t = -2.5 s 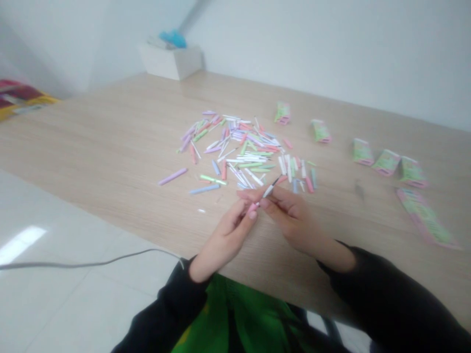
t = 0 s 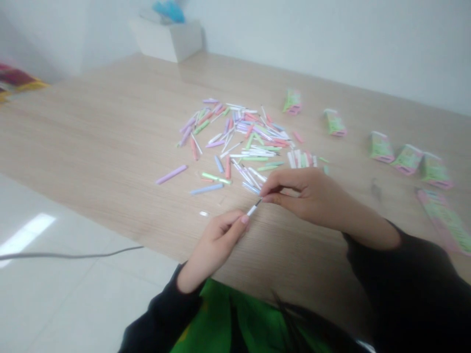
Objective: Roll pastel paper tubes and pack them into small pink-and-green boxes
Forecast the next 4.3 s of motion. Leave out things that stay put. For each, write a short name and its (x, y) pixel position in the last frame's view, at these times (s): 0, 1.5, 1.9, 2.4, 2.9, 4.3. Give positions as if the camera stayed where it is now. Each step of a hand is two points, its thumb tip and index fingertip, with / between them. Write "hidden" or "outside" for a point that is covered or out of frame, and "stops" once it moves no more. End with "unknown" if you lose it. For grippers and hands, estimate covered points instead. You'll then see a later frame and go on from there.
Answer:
white pen refill with dark tip: (252, 211) (333, 240) (330, 232) (327, 223) (337, 233) (337, 233)
long pink pen barrel: (243, 222) (262, 225) (262, 219) (262, 212) (262, 205) hidden
small pink pen clip: (289, 197) (289, 197) (289, 197) (289, 197) (289, 197) (347, 187)
left hand: (250, 214)/(237, 239) (264, 222)/(266, 219) (255, 208)/(252, 212) (260, 215)/(254, 218) (259, 204)/(256, 200) unknown
right hand: (264, 196)/(263, 202) (309, 208)/(311, 215) (298, 213)/(299, 214) (297, 213)/(291, 208) (309, 199)/(301, 196) (339, 186)/(339, 191)

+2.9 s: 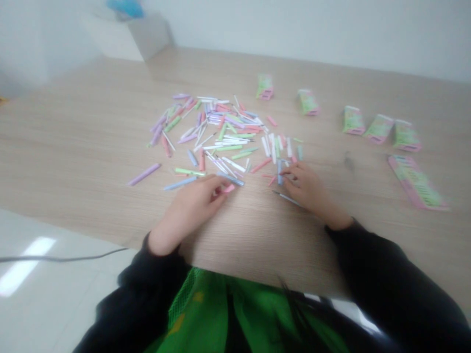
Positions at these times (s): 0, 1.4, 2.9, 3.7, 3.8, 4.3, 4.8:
long pink pen barrel: (227, 189) hidden (125, 161) stops
small pink pen clip: (272, 181) (316, 163) (315, 168) stops
thin pink pen clip: hidden hidden (250, 186) (272, 182) (270, 181) (258, 200) (255, 210)
right hand: (284, 179)/(277, 178) (312, 163)/(313, 168) (260, 183)/(260, 186) (273, 184)/(277, 187) (275, 183)/(278, 186) (274, 186)/(270, 186) (258, 207)/(255, 213)

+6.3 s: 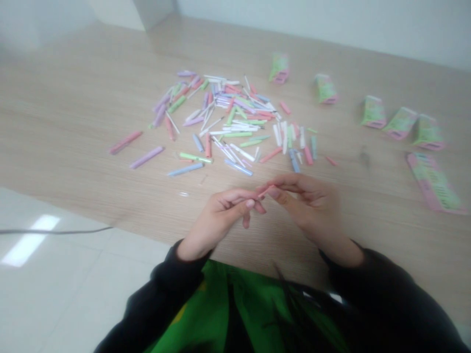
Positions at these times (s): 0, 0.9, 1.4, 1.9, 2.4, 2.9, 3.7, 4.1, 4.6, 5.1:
pink pen cap: (208, 146) (208, 146) (208, 146) (208, 146) (208, 146) (215, 143) (232, 137) (238, 150) (234, 156) (233, 158)
thin pink pen clip: (266, 191) (264, 193) (260, 196) (255, 199) hidden hidden hidden hidden hidden hidden
left hand: (257, 200)/(265, 200) (256, 200)/(265, 201) (257, 197)/(261, 199) (251, 186)/(251, 196) (195, 140)/(198, 145) (211, 137)/(204, 143) (234, 144)/(235, 134) (237, 148)/(242, 148) (238, 151)/(240, 167) (237, 155)/(236, 170)
right hand: (267, 191)/(267, 189) (267, 192)/(267, 189) (264, 195)/(260, 192) (265, 198)/(261, 203) (273, 203)/(260, 208) (279, 207)/(262, 211) (285, 206)/(265, 207) (277, 205)/(262, 207) (274, 209)/(261, 211) (272, 209)/(260, 212)

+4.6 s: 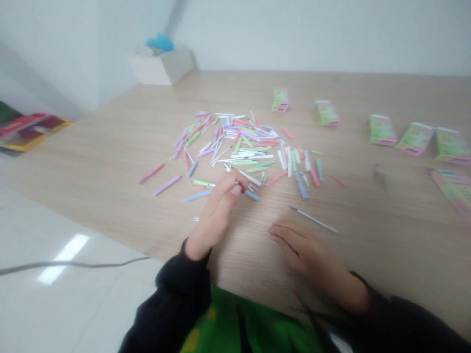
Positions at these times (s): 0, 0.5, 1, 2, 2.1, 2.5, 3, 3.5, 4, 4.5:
pink pen cap: (238, 186) (238, 188) (239, 188) (251, 203) (255, 205) (255, 215) (244, 211) (240, 215) (240, 218) (245, 217)
left hand: (240, 183)/(244, 196) (240, 186)/(241, 198) (241, 184)/(241, 198) (260, 204)/(262, 209) (262, 211)/(264, 217) (261, 219)/(256, 228) (252, 213)/(252, 218) (245, 212)/(242, 230) (245, 219)/(238, 236) (243, 214)/(240, 229)

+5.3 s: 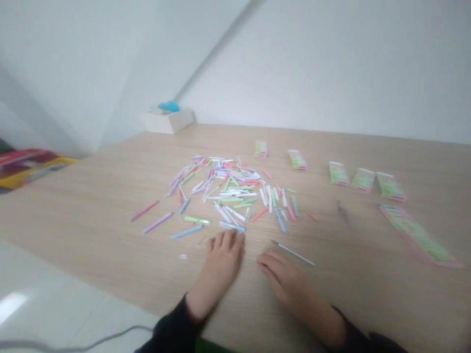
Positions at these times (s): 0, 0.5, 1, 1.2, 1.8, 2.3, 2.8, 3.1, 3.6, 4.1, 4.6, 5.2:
pink pen cap: hidden hidden (251, 181) (252, 180) (256, 151) (256, 169) (238, 240) (237, 241) (247, 228) (257, 244) (250, 238) (257, 248)
left hand: (237, 249)/(243, 236) (244, 186)/(248, 188) (248, 184)/(244, 179) (251, 183)/(248, 178) (255, 158)/(256, 162) (257, 181)/(258, 185) (243, 242)/(245, 247) (244, 243)/(246, 247) (245, 237)/(250, 234) (256, 254)/(264, 250) (250, 246)/(259, 250) (253, 254)/(258, 245)
right hand: (266, 264)/(255, 269) (275, 265)/(266, 267) (279, 270)/(268, 274) (278, 269)/(269, 274) (289, 258)/(283, 260) (302, 242)/(299, 243) (294, 248)/(290, 248) (290, 251)/(286, 250) (301, 227)/(301, 224) (271, 231)/(272, 221) (268, 232)/(257, 232) (273, 231)/(262, 221)

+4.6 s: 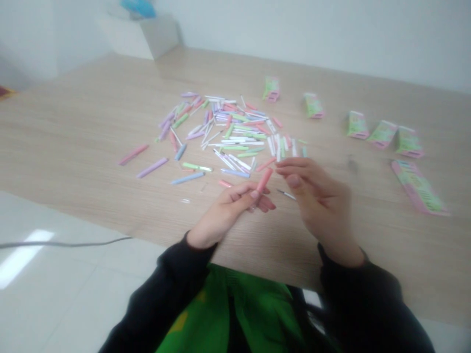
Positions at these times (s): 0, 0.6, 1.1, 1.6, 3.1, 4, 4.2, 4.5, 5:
pink pen cap: (263, 182) (272, 192) (249, 191) (248, 187) hidden hidden (134, 144) stops
pink pen cap: (174, 141) (174, 141) (174, 141) (174, 141) (174, 141) (174, 141) (176, 137) (179, 128) (189, 103)
left hand: (262, 191)/(270, 196) (264, 199)/(269, 191) (259, 193)/(256, 194) (249, 181)/(247, 183) (145, 136)/(145, 134) (157, 137)/(153, 132) (175, 137)/(173, 143) (184, 134)/(180, 145) (193, 96)/(197, 104)
right hand: (288, 175)/(275, 174) (294, 174)/(279, 164) (264, 194)/(255, 193) (265, 192)/(258, 199) (285, 219)/(275, 226) (279, 218)/(273, 228) (280, 219)/(274, 228) (280, 219)/(273, 228) (277, 214)/(270, 221)

